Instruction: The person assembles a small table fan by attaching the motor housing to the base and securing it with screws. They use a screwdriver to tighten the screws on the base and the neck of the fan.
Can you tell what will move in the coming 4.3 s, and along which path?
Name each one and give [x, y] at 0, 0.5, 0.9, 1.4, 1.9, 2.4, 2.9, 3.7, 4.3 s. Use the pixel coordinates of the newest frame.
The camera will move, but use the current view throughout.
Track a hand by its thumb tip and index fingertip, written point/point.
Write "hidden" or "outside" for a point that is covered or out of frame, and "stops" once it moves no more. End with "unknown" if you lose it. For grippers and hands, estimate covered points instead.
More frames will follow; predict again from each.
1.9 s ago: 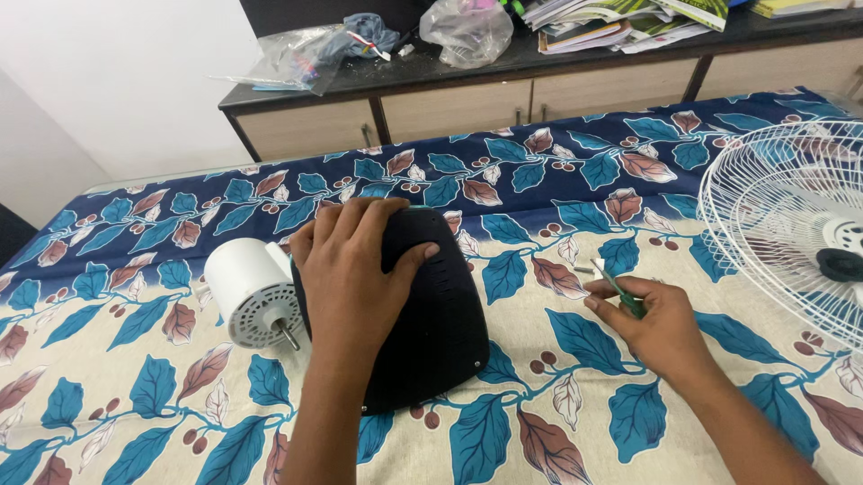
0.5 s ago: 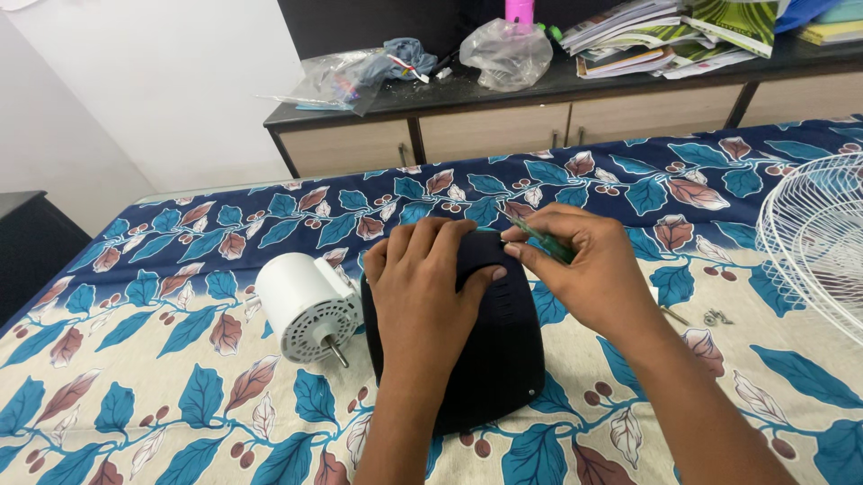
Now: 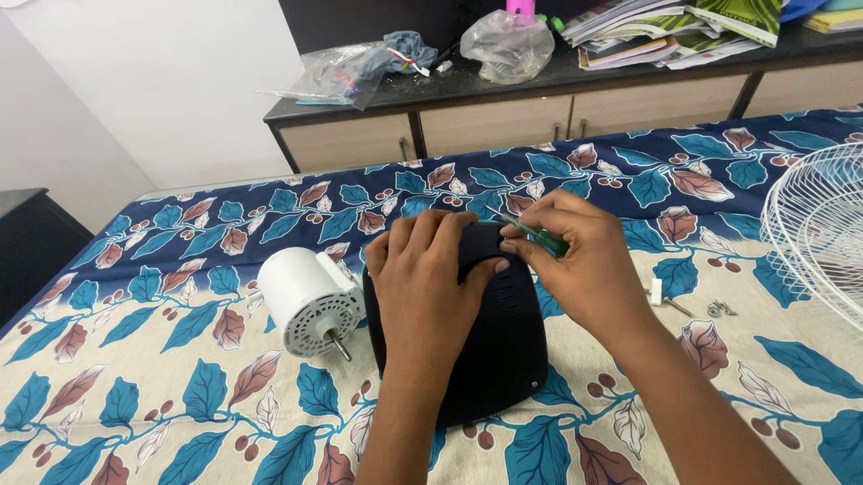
green-handled screwdriver: [533, 233] [511, 241] [511, 239] [513, 243] [559, 226] [574, 242] [570, 245] [568, 249] [556, 249]
right hand: [508, 247]/[507, 224] [519, 249]/[508, 232] [526, 248]/[506, 232] [525, 253]/[512, 233] [535, 241]/[541, 211] [564, 261]/[552, 240] [555, 261]/[545, 239] [547, 259]/[541, 240] [543, 258]/[554, 248]

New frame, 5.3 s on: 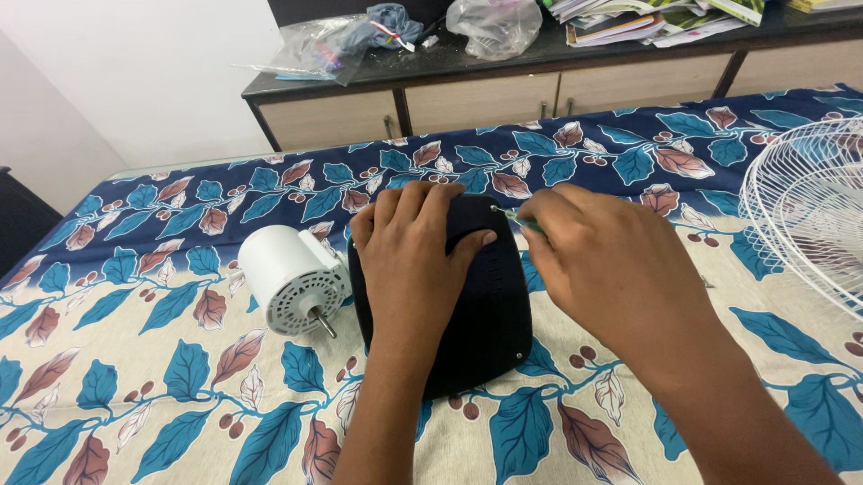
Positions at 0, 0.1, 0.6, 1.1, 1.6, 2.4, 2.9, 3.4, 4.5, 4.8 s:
green-handled screwdriver: [527, 222] [521, 218] [526, 220] [531, 217] [535, 214] [538, 212] [545, 209] [550, 209] stops
right hand: [527, 233]/[538, 220] [521, 232]/[534, 228] [524, 232]/[548, 237] [524, 224]/[553, 232] [534, 226]/[561, 229] [537, 226]/[563, 200] [528, 207]/[565, 188] [530, 216]/[577, 231] [561, 223]/[559, 197] [555, 221]/[563, 201]

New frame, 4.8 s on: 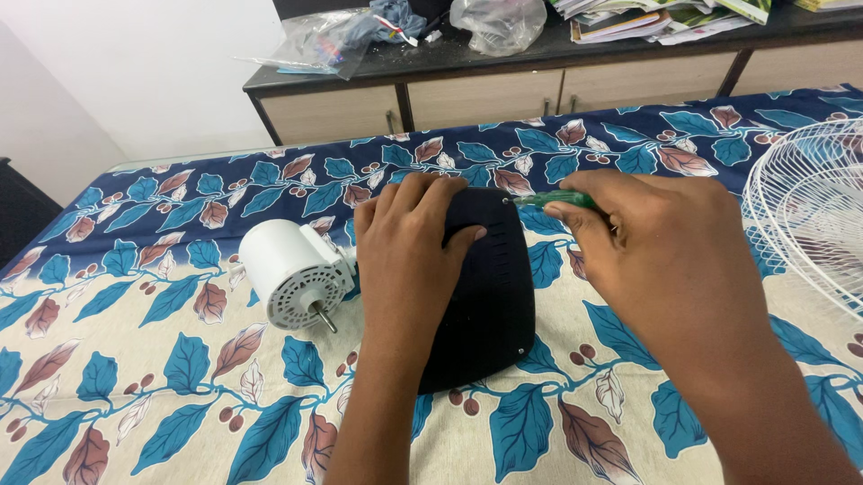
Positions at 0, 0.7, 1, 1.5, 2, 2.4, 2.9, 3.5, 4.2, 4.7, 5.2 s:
green-handled screwdriver: [554, 198] [523, 205] [525, 208] [529, 214] [554, 199] [551, 197] [548, 199] [549, 206] [533, 212] [552, 220] [536, 200]
left hand: [482, 233]/[461, 184] [483, 228]/[464, 181] [549, 235]/[548, 190] [498, 229]/[468, 170] [495, 240]/[459, 184] stops
right hand: [560, 217]/[568, 197] [527, 192]/[574, 247] [540, 184]/[582, 249] [546, 194]/[583, 240] [563, 207]/[563, 187] [564, 201]/[565, 179] [558, 203]/[559, 190] [545, 228]/[542, 201] [520, 230]/[544, 223] [524, 208]/[580, 254] [528, 216]/[520, 201]

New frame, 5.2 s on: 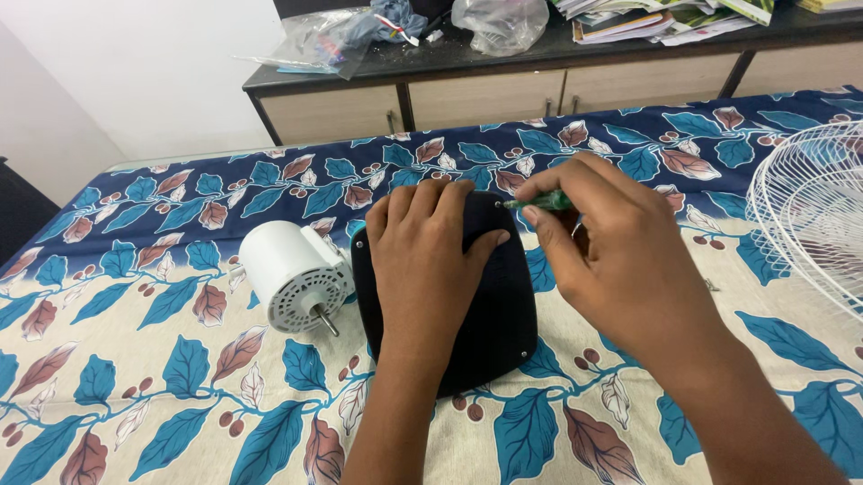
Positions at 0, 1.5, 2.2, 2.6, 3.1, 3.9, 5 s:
green-handled screwdriver: [542, 202] [565, 187] [562, 202] [538, 221] [510, 210] [533, 209] [540, 219]
right hand: [534, 218]/[526, 203] [555, 205]/[555, 183] [556, 219]/[549, 198] [533, 240]/[540, 219] [555, 242]/[542, 222] [523, 212]/[529, 215] [539, 234]/[531, 215]

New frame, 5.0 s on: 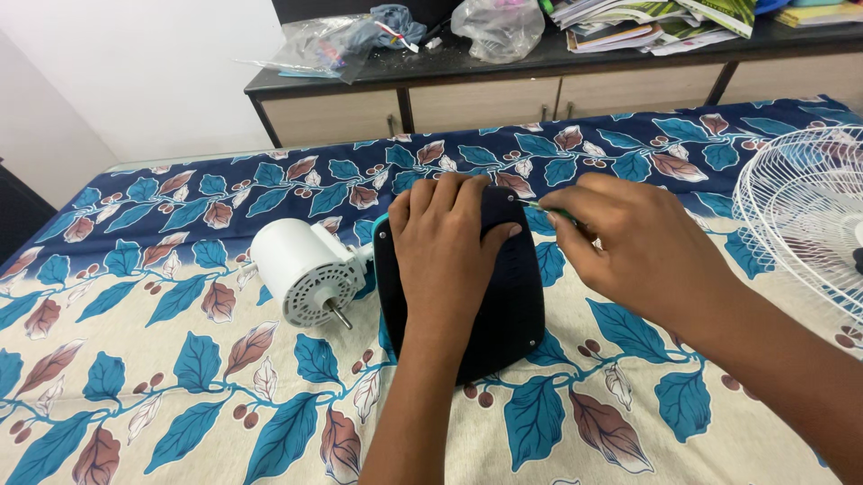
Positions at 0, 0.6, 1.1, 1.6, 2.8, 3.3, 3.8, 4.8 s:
black and teal fan base: [460, 287] [459, 287] [460, 287] [459, 288] [473, 301] [454, 289] [472, 280] [420, 256]
green-handled screwdriver: [556, 212] [550, 210] [541, 206] [528, 203] [576, 248] [599, 301] [602, 290] [493, 389]
small silver screw: [511, 198] [511, 199] [510, 200] [511, 200] [436, 160] stops
left hand: [514, 231]/[484, 181] [514, 232]/[484, 181] [513, 233]/[483, 183] [514, 234]/[481, 183] [466, 253]/[460, 196] [404, 314]/[404, 297] [468, 346]/[445, 318] [410, 321]/[406, 292]
right hand: [555, 225]/[547, 208] [548, 226]/[546, 213] [551, 224]/[547, 208] [567, 237]/[543, 202] [582, 250]/[565, 240] [591, 311]/[590, 274] [592, 296]/[599, 281] [507, 407]/[492, 379]

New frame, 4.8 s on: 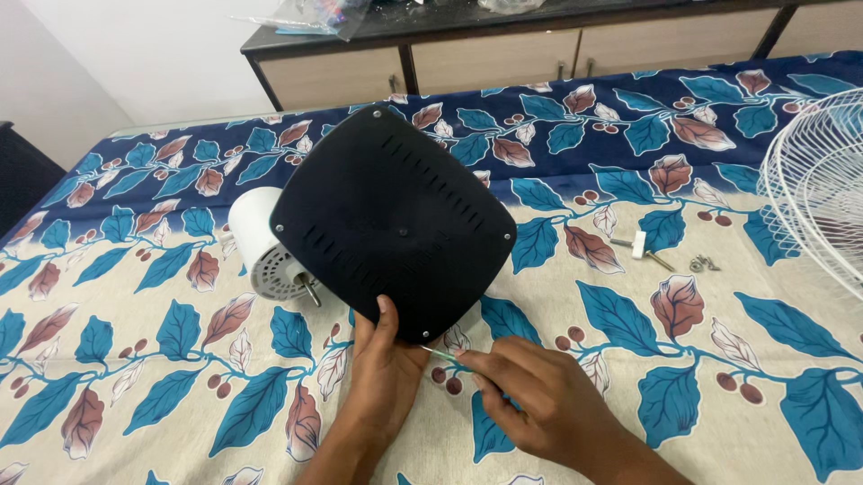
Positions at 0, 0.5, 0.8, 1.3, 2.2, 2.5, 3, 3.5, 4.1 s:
black and teal fan base: [396, 226] [411, 226] [415, 230] [420, 228] [406, 228] [397, 228] [399, 227] [400, 227] [422, 230]
green-handled screwdriver: [465, 366] [483, 358] [480, 358] [465, 354] [495, 330] [563, 278] [549, 277] stops
left hand: [380, 294]/[384, 264] [394, 292]/[389, 262] [397, 299]/[386, 263] [412, 302]/[386, 273] [391, 294]/[367, 271] [380, 286]/[357, 265] [386, 286]/[363, 269] [386, 286]/[363, 270] [415, 290]/[379, 267]
right hand: [478, 385]/[465, 357] [489, 375]/[481, 348] [488, 378]/[480, 347] [483, 399]/[480, 356] [506, 340]/[495, 328] [564, 288]/[555, 266] [552, 293]/[546, 267] [553, 295]/[543, 268] [553, 296]/[544, 278]

